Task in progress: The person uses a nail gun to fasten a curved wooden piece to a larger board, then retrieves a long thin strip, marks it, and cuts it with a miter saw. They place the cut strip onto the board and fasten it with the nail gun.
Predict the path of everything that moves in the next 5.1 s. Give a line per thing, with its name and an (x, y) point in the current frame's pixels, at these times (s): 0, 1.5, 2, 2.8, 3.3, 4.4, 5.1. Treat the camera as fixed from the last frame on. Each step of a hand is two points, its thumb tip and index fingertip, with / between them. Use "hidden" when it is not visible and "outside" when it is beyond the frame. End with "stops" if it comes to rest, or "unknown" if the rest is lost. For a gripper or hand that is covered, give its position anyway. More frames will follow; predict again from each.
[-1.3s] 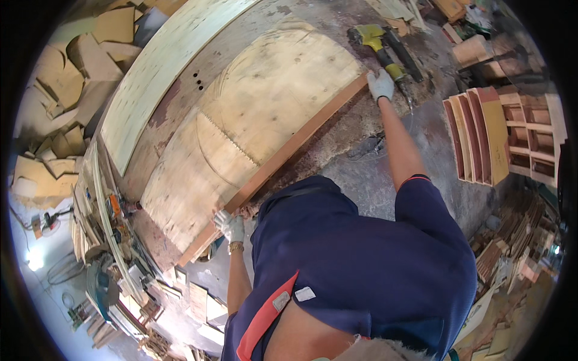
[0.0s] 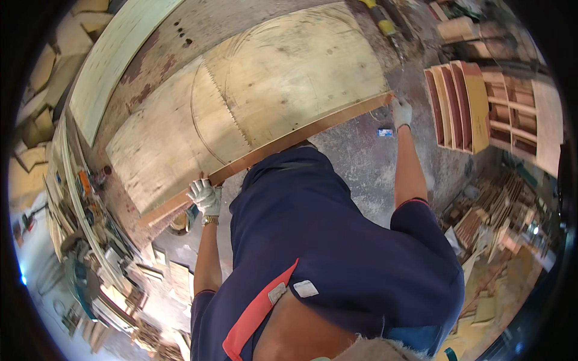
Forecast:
long thin reddish wooden strip: (266, 151) (280, 134) (283, 136) (252, 151) (242, 152) (284, 148) (271, 159)
left hand: (219, 182)/(204, 172) (211, 175)/(205, 156) (209, 173)/(207, 158) (229, 170)/(221, 153) (228, 165)/(225, 151) (245, 179)/(236, 163) (253, 178)/(241, 160)
right hand: (393, 98)/(392, 97) (384, 88)/(383, 87) (385, 89)/(384, 88) (377, 94)/(367, 92) (369, 87)/(361, 85) (394, 72)/(395, 71) (398, 68)/(398, 69)

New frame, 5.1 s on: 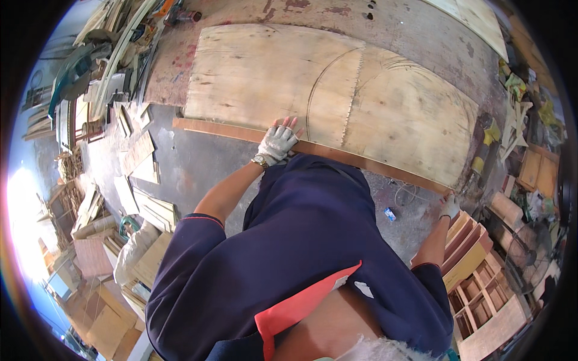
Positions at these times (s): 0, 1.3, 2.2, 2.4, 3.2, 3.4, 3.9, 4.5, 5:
long thin reddish wooden strip: (316, 150) (314, 141) (304, 144) (304, 143) (335, 156) (335, 155) (306, 144) (263, 142) (262, 136)
left hand: (293, 148)/(301, 127) (297, 151)/(304, 135) (205, 121)/(196, 133) (204, 120)/(202, 132) (195, 120)/(192, 128) (195, 120)/(193, 127) (205, 119)/(208, 124) (220, 108)/(225, 109) (223, 106)/(231, 110)
right hand: (452, 191)/(451, 191) (457, 188)/(455, 188) (456, 189)/(456, 189) (456, 189)/(457, 189) (448, 190)/(448, 190) (447, 190)/(448, 191) (463, 170)/(473, 178) unknown

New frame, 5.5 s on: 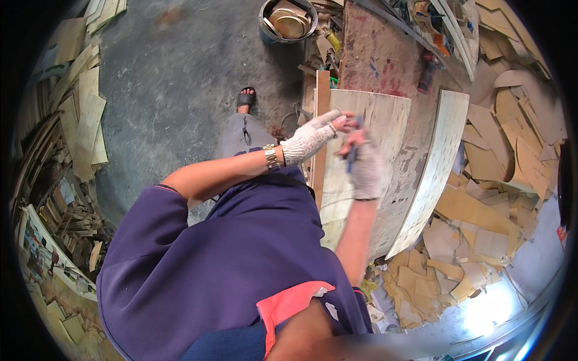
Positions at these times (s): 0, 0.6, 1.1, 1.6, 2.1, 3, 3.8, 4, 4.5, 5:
long thin reddish wooden strip: (318, 185) (318, 185) (321, 176) (322, 182) (323, 184) (326, 188) (320, 178) (317, 162) (309, 169) (306, 120)
blue and white pen: (355, 144) (342, 156) (312, 34) (305, 75) (310, 80) (306, 82) (339, 130) (330, 164) (311, 167) (308, 106)
left hand: (342, 118)/(349, 122) (306, 108)/(306, 113) (340, 110)/(329, 105) (341, 111)/(331, 112) (342, 111)/(330, 111) (345, 114)/(331, 115) (332, 109)/(325, 107) (330, 106)/(321, 103) (222, 87)/(223, 93) (188, 15)/(195, 19)
right hand: (367, 131)/(358, 130) (337, 154)/(338, 158) (303, 42)/(312, 43) (311, 79)/(315, 76) (318, 83)/(320, 81) (313, 87)/(316, 84) (333, 123)/(336, 119) (314, 161)/(333, 154) (306, 159)/(311, 159) (303, 89)/(306, 102)

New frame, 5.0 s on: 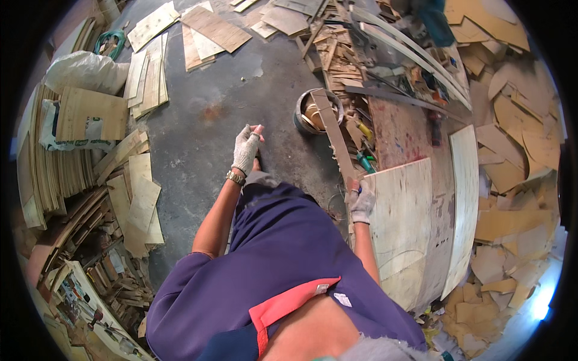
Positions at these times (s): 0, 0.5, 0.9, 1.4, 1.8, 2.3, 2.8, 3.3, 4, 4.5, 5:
long thin reddish wooden strip: (356, 199) (346, 165) (336, 136) (358, 100) (379, 100) (386, 104) stops
blue and white pen: (359, 190) (340, 134) (335, 93) (349, 75) (360, 62) (374, 45) hidden hidden hidden (389, 75) (413, 13)
pair of pale curved wooden slats: (415, 52) (415, 52) (415, 52) (415, 52) (399, 56) (397, 40) (417, 49) (435, 70) (444, 58) (451, 59) hidden
left hand: (258, 126)/(261, 128) (215, 75)/(219, 79) (260, 15)/(259, 15) (314, 0)/(316, 0) (345, 9)/(347, 11) (347, 7)/(349, 8) outside outside (315, 3)/(315, 4) outside (353, 1)/(360, 8)
right hand: (354, 178)/(357, 186) (333, 124)/(340, 134) (325, 84)/(333, 93) (355, 65)/(367, 73) (357, 53)/(370, 68) (354, 31)/(369, 42) (376, 38)/(391, 44) (386, 65)/(398, 72) (398, 55)/(406, 59) (387, 68)/(397, 82) (418, 18)/(424, 36)

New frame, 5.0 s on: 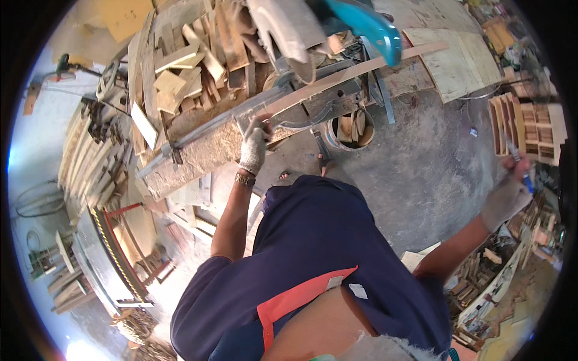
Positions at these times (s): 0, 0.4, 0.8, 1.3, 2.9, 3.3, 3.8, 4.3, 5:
long thin reddish wooden strip: (357, 70) (357, 70) (357, 70) (357, 70) (361, 65) (373, 63) (370, 64) (380, 61) (407, 58)
blue and white pen: (521, 170) (315, 168) (304, 168) (329, 171) hidden hidden hidden hidden hidden
teal and silver miter saw: (321, 23) (321, 23) (321, 23) (321, 23) (321, 23) (321, 23) (321, 23) (321, 23) (328, 73)
left hand: (262, 129)/(270, 117) (265, 145)/(278, 123) (269, 153)/(276, 134) (288, 155)/(289, 135) (261, 121)/(258, 118) (288, 102)/(281, 100) (281, 106)/(278, 103) (289, 104)/(286, 99) (291, 104)/(288, 99)
right hand: (517, 160)/(515, 150) (326, 170)/(322, 166) (302, 176)/(301, 168) (334, 181)/(329, 170) unknown

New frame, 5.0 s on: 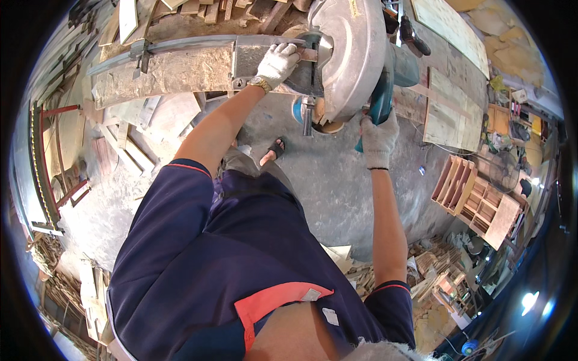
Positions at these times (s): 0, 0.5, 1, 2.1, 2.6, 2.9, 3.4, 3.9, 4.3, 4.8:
teal and silver miter saw: (366, 63) (362, 64) (362, 62) (362, 65) (360, 63) (361, 54) (411, 29) stops
left hand: (296, 63)/(297, 57) (295, 65)/(296, 58) (296, 67)/(297, 59) (296, 66)/(297, 60) (295, 67)/(297, 60) (297, 66)/(297, 58) (289, 117)/(286, 112) (342, 116)/(344, 104) (381, 80)/(388, 61) (383, 77)/(383, 65)
right hand: (368, 116)/(375, 108) (360, 118)/(370, 112) (361, 117)/(371, 112) (359, 118)/(369, 112) (353, 117)/(363, 114) (366, 110)/(376, 107) (446, 99)/(437, 75) (324, 248)/(318, 248) (337, 234)/(332, 233) (377, 202)/(372, 201)

